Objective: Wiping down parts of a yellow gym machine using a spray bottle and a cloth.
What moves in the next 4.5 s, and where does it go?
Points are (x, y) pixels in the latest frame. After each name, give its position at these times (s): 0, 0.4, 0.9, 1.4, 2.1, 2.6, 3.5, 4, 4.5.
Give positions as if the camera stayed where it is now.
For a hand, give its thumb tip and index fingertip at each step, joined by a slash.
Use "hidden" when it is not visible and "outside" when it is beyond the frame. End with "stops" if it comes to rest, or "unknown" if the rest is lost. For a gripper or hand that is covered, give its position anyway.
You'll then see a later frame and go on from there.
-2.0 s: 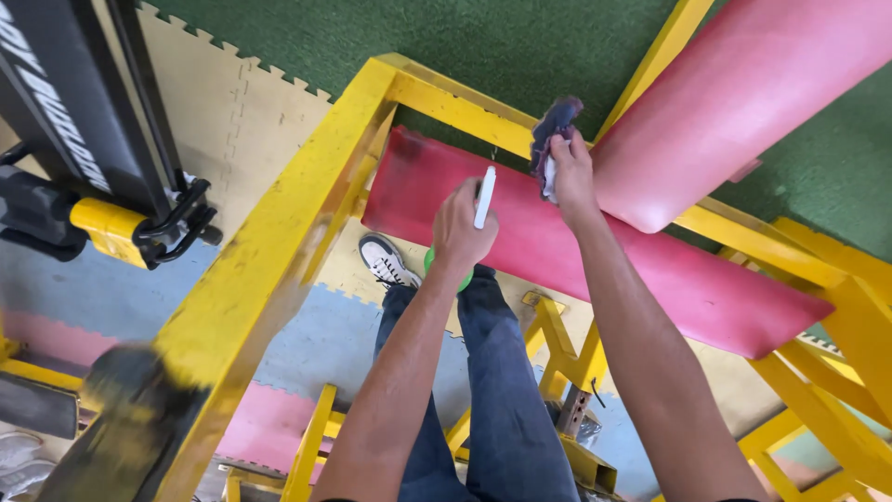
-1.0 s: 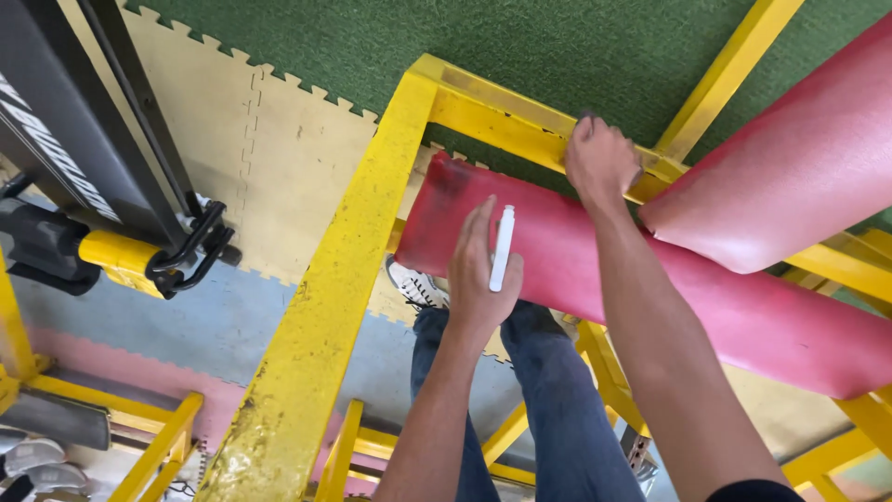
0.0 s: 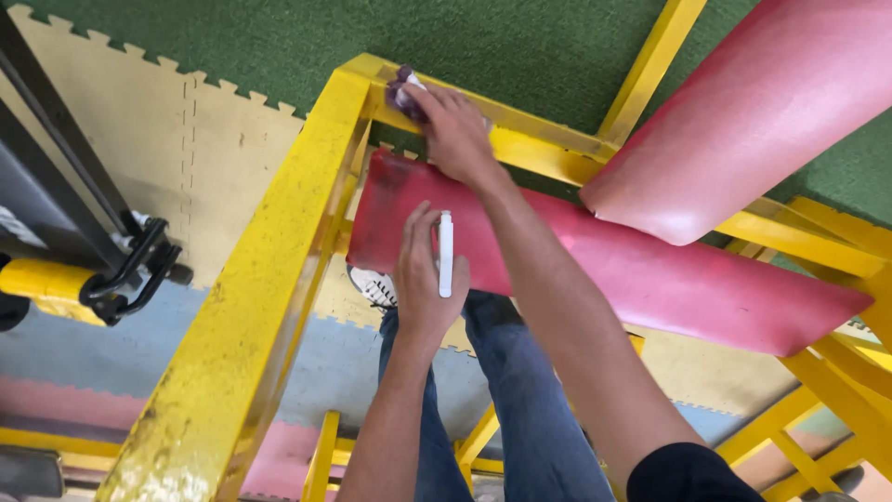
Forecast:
green spray bottle with white nozzle: (445, 275) (448, 292) (427, 311) (403, 324) (389, 327) (401, 328) (420, 337) (432, 323) (480, 307)
purple and white cloth: (415, 98) (539, 131) (439, 133) (417, 151) (409, 131) (489, 138) (470, 223) (558, 255) (565, 302)
left hand: (454, 257)/(438, 212) (457, 277)/(442, 238) (434, 298)/(423, 262) (413, 314)/(402, 279) (401, 317)/(390, 281) (411, 318)/(405, 281) (431, 327)/(428, 289) (440, 314)/(442, 278) (484, 306)/(506, 259)
right hand: (428, 128)/(411, 86) (551, 168)/(545, 117) (407, 166)/(399, 127) (393, 182)/(383, 149) (386, 152)/(388, 112) (448, 148)/(476, 113) (472, 252)/(435, 231) (532, 289)/(533, 251) (573, 309)/(582, 308)

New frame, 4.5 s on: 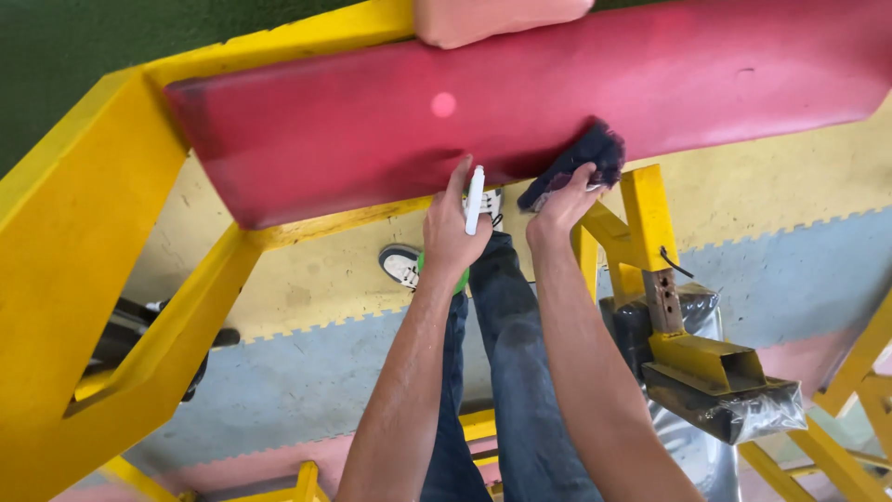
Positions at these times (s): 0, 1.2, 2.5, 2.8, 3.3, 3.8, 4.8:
green spray bottle with white nozzle: (471, 219) (431, 263) (346, 318) (383, 290) (427, 256) (484, 203) (554, 87)
purple and white cloth: (577, 163) (446, 129) (410, 185) (453, 168) (503, 70) (582, 43) outside
left hand: (476, 215)/(464, 154) (442, 249)/(427, 216) (355, 301)/(332, 279) (389, 273)/(371, 244) (440, 238)/(423, 206) (497, 188)/(490, 147) (567, 76)/(582, 41)
right hand: (588, 164)/(602, 157) (426, 193)/(405, 149) (429, 208)/(388, 202) (463, 194)/(424, 179) (511, 110)/(488, 69) (556, 87)/(556, 35) outside

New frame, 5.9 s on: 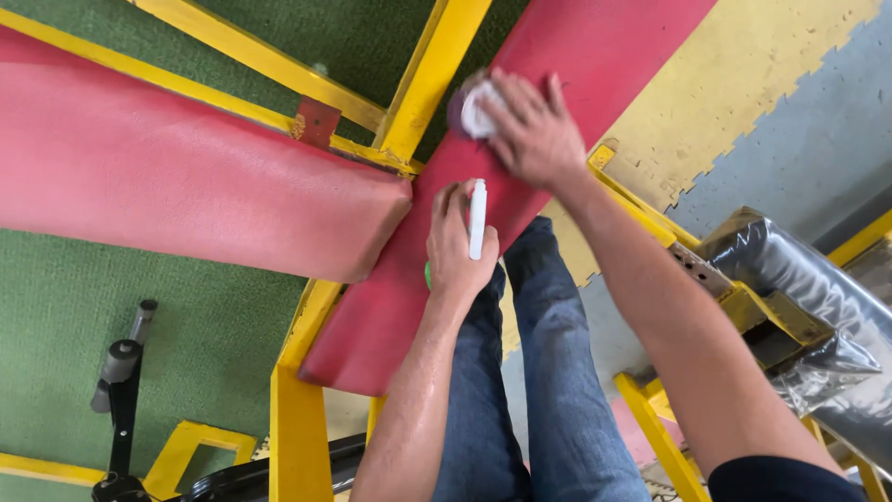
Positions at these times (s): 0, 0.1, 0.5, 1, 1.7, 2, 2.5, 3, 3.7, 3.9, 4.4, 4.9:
green spray bottle with white nozzle: (475, 240) (476, 237) (484, 217) (522, 175) (584, 96) (603, 86) (618, 112) (602, 131) (598, 137) (595, 133) (581, 156) (563, 181)
purple and white cloth: (482, 107) (489, 43) (516, 138) (508, 83) outside outside outside (666, 52) (653, 46) (584, 89) (642, 49) (628, 50)
left hand: (481, 226)/(471, 179) (482, 222)/(471, 175) (491, 199)/(475, 156) (530, 156)/(522, 112) (589, 82)/(588, 42) (607, 70)/(605, 35) (621, 99)/(621, 69) (608, 121)/(603, 89) (606, 125)/(599, 99) (604, 119)/(596, 85) (590, 139)/(590, 106) (566, 170)/(568, 138)
right hand: (491, 141)/(480, 95) (488, 92)/(481, 39) (524, 172)/(508, 133) (509, 120)/(489, 81) outside (618, 19)/outside outside (653, 68)/(694, 30) (635, 61)/(682, 18) (562, 123)/(587, 86) (653, 71)/(659, 35) (580, 92)/(603, 38)

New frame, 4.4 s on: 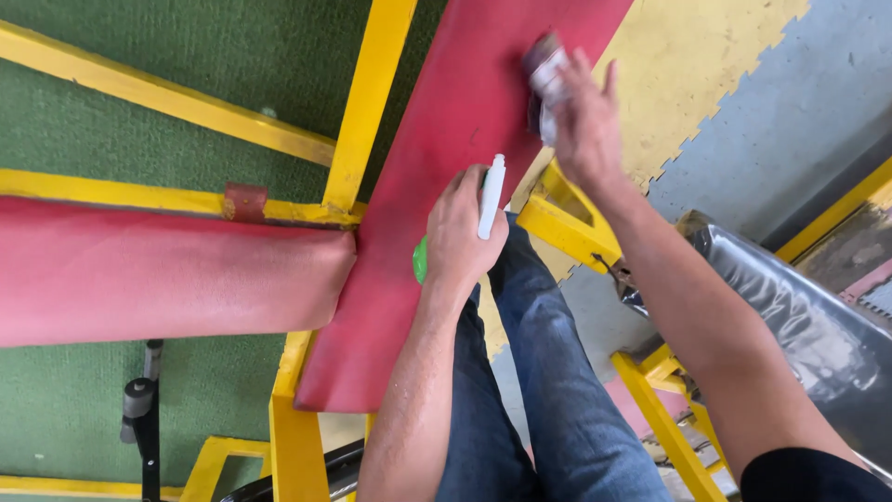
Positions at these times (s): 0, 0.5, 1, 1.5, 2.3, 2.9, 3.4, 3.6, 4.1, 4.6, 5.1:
green spray bottle with white nozzle: (486, 219) (482, 235) (493, 240) (497, 241) (370, 243) (370, 225) (369, 170) (373, 163) (432, 48) outside (479, 13)
purple and white cloth: (549, 84) (544, 76) (555, 72) (531, 155) (350, 123) outside outside outside outside outside outside
left hand: (494, 200)/(489, 167) (484, 223)/(482, 191) (495, 226)/(495, 200) (503, 220)/(498, 196) (372, 234)/(352, 209) (370, 216)/(357, 199) (369, 165)/(355, 137) (377, 157)/(354, 119) (436, 47)/outside outside (484, 7)/outside
right hand: (567, 102)/(562, 69) (503, 125)/(515, 68) (542, 106)/(523, 71) (519, 172)/(553, 142) (359, 162)/(326, 157) (341, 24)/outside outside outside outside outside outside

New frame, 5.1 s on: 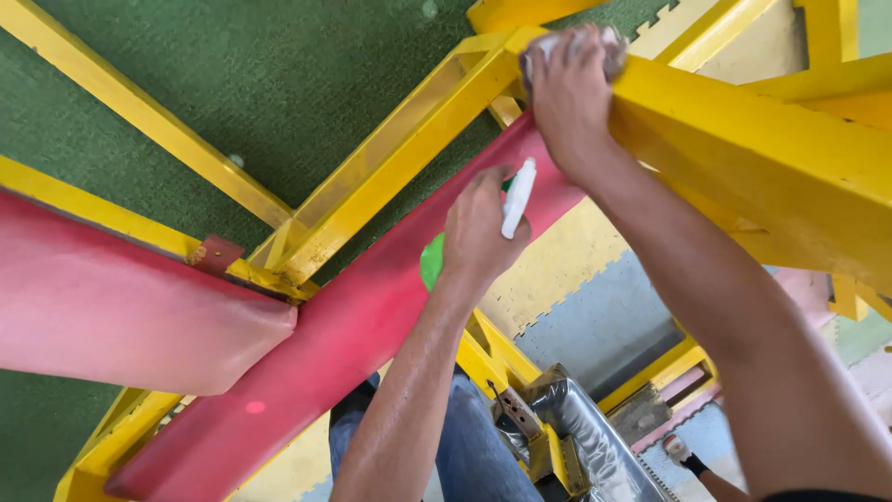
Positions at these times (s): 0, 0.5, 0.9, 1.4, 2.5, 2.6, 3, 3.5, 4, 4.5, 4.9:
green spray bottle with white nozzle: (510, 219) (569, 253) (586, 278) (601, 299) (565, 361) (568, 367) (590, 365) (594, 365) (564, 378) (344, 427) (167, 434)
purple and white cloth: (571, 56) (607, 111) (701, 171) (724, 236) (635, 245) (654, 269) (640, 230) (687, 273) (621, 207) (404, 284) (224, 320)
left hand: (515, 218)/(508, 166) (574, 250)/(577, 209) (588, 273)/(592, 229) (606, 291)/(613, 241) (571, 349)/(580, 309) (577, 352)/(589, 317) (600, 356)/(610, 316) (602, 356)/(613, 321) (573, 370)/(580, 326) (349, 419)/(346, 375) (165, 430)/(161, 400)
right hand: (548, 81)/(548, 41) (591, 136)/(589, 95) (673, 199)/(665, 148) (695, 270)/(686, 209) (601, 268)/(595, 228) (626, 289)/(628, 250) (615, 244)/(616, 206) (641, 274)/(651, 230) (590, 219)/(596, 187) (437, 305)/(416, 261) (244, 346)/(232, 301)

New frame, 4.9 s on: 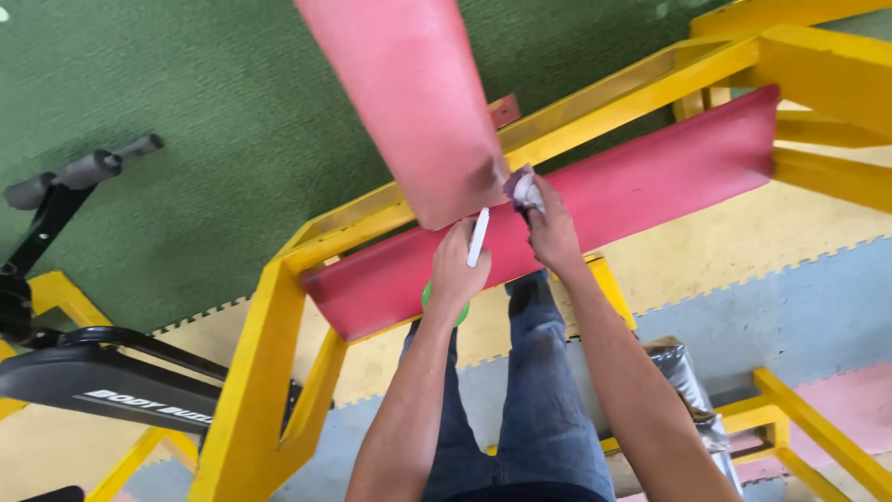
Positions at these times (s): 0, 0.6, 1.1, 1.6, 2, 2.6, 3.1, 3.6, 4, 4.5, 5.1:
green spray bottle with white nozzle: (474, 254) (432, 253) (456, 240) (456, 228) (443, 248) (475, 251) (486, 252) (494, 249) (513, 257) (504, 260) (504, 247)
purple and white cloth: (524, 191) (505, 195) (495, 185) (492, 197) (479, 232) (509, 240) (524, 239) (513, 241) (518, 238) (524, 216) (507, 234)
left hand: (478, 249)/(478, 227) (438, 245)/(427, 210) (459, 233)/(450, 212) (457, 224)/(452, 192) (455, 244)/(451, 213) (481, 247)/(486, 237) (493, 252)/(498, 237) (504, 255)/(508, 236) (522, 263)/(528, 246) (513, 265)/(519, 249) (511, 252)/(520, 239)
right hand: (533, 215)/(535, 179) (510, 196)/(514, 178) (497, 187)/(505, 171) (498, 198)/(495, 188) (479, 232)/(495, 220) (503, 237)/(516, 235) (514, 234)/(530, 231) (500, 246)/(520, 234) (500, 238)/(521, 225) (509, 212)/(530, 208) (492, 226)/(514, 236)

